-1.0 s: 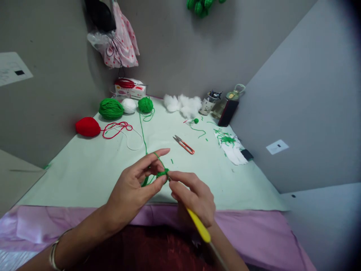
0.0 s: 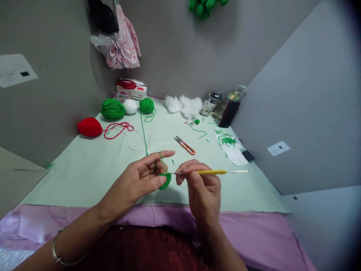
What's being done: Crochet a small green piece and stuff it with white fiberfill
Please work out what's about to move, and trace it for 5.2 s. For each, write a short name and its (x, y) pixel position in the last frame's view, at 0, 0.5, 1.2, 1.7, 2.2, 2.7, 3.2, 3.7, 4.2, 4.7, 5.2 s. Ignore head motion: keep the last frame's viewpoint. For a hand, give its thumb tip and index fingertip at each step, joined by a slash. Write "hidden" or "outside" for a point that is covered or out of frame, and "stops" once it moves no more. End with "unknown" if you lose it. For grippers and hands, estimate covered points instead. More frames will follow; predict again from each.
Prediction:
small green crocheted piece: (165, 181) (161, 175) (168, 180) (168, 178) (167, 179) (165, 179) (163, 170) (167, 180) (164, 174) (166, 173) (170, 182)
yellow-handled crochet hook: (210, 172) (210, 187) (201, 164) (200, 164) (202, 163) (210, 182) (186, 220) (220, 178) (210, 186) (203, 169) (202, 172)
left hand: (170, 175)/(174, 152) (171, 169)/(175, 156) (173, 178)/(176, 154) (173, 180)/(175, 153) (171, 176)/(173, 151) (169, 177)/(173, 155) (174, 170)/(170, 149) (173, 171)/(175, 150) (174, 168)/(177, 155) (172, 176)/(174, 150) (173, 180)/(174, 152)
right hand: (189, 171)/(182, 173) (183, 177)/(177, 173) (187, 163)/(180, 167) (186, 164)/(180, 167) (190, 162)/(183, 166) (186, 178)/(175, 178) (174, 183)/(163, 178) (197, 174)/(187, 175) (185, 176)/(178, 171) (186, 168)/(178, 168) (185, 172)/(176, 173)

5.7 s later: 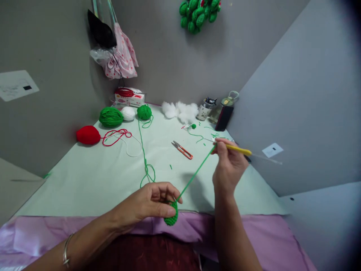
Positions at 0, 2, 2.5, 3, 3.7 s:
small green crocheted piece: (171, 214) (177, 136) (172, 142) (165, 149) (159, 152)
yellow-handled crochet hook: (237, 149) hidden hidden (197, 146) (197, 146)
left hand: (181, 215)/(178, 204) (170, 139)/(171, 140) unknown
right hand: (216, 144)/(212, 143) (175, 132)/(176, 131) unknown

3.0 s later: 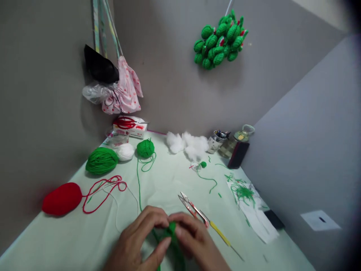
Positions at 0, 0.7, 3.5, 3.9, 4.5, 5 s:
small green crocheted piece: (171, 230) (162, 224) (191, 210) (191, 210) (189, 208) (187, 210)
tuft of white fiberfill: hidden hidden (174, 145) (164, 139) (174, 156) (175, 179)
left hand: (162, 236)/(168, 237) (161, 222)/(154, 226) (182, 144)/(180, 141) (169, 141)/(167, 133) (181, 158)/(179, 151) (192, 167)/(190, 165)

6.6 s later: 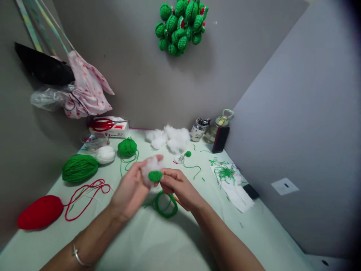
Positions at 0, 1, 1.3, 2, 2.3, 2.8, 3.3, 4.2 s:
small green crocheted piece: (155, 176) (165, 168) (163, 168) (169, 168) (168, 169) (158, 170) (165, 168) (166, 169)
tuft of white fiberfill: (150, 169) (157, 177) (154, 176) (156, 179) (162, 186) (157, 185) (164, 184) (166, 183)
left hand: (146, 160)/(158, 154) (162, 172)/(160, 168) (158, 173)/(160, 170) (160, 164)/(162, 170) (167, 174)/(166, 170) (160, 174)/(152, 173) (165, 173)/(160, 172) (166, 171)/(162, 173)
right hand: (158, 176)/(160, 188) (170, 176)/(167, 184) (169, 176)/(164, 182) (166, 172)/(172, 179) (168, 174)/(172, 181) (164, 179)/(162, 187) (168, 173)/(172, 179) (170, 173)/(173, 181)

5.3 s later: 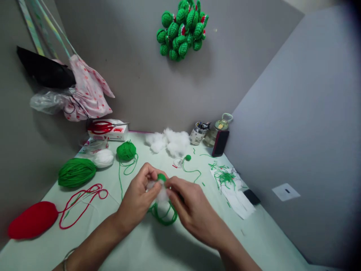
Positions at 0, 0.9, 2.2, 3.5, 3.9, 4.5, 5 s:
tuft of white fiberfill: (161, 195) (161, 190) (154, 189) (159, 183) (152, 186) (162, 188) (155, 188)
left hand: (166, 180)/(155, 182) (164, 176)/(157, 179) (163, 180)/(153, 181) (167, 178)/(160, 174) (162, 178)/(156, 177) (167, 180)/(159, 177) (164, 177)/(156, 178)
right hand: (168, 190)/(166, 198) (167, 182)/(170, 190) (164, 191)/(164, 201) (168, 183)/(174, 192) (162, 192)/(165, 201) (169, 183)/(173, 195) (162, 186)/(168, 196)

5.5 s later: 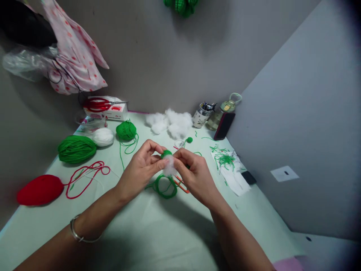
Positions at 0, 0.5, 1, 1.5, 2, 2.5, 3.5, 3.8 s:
small green crocheted piece: (166, 154) (161, 156) (162, 159) (170, 153) (167, 158) (162, 157) (164, 158) (160, 158)
tuft of white fiberfill: (168, 165) (159, 163) (157, 166) (163, 160) (160, 157) (155, 157) (165, 166) (157, 165)
left hand: (170, 158)/(161, 153) (163, 156)/(156, 155) (166, 158)/(157, 157) (165, 153)/(163, 154) (170, 157)/(160, 158) (166, 156)/(157, 155) (169, 161)/(163, 155) (164, 158)/(157, 155)
right hand: (172, 158)/(175, 169) (165, 165)/(171, 173) (166, 169)/(167, 177) (169, 160)/(175, 170) (168, 161)/(170, 176) (167, 162)/(169, 172) (169, 164)/(175, 177) (161, 168)/(163, 180)

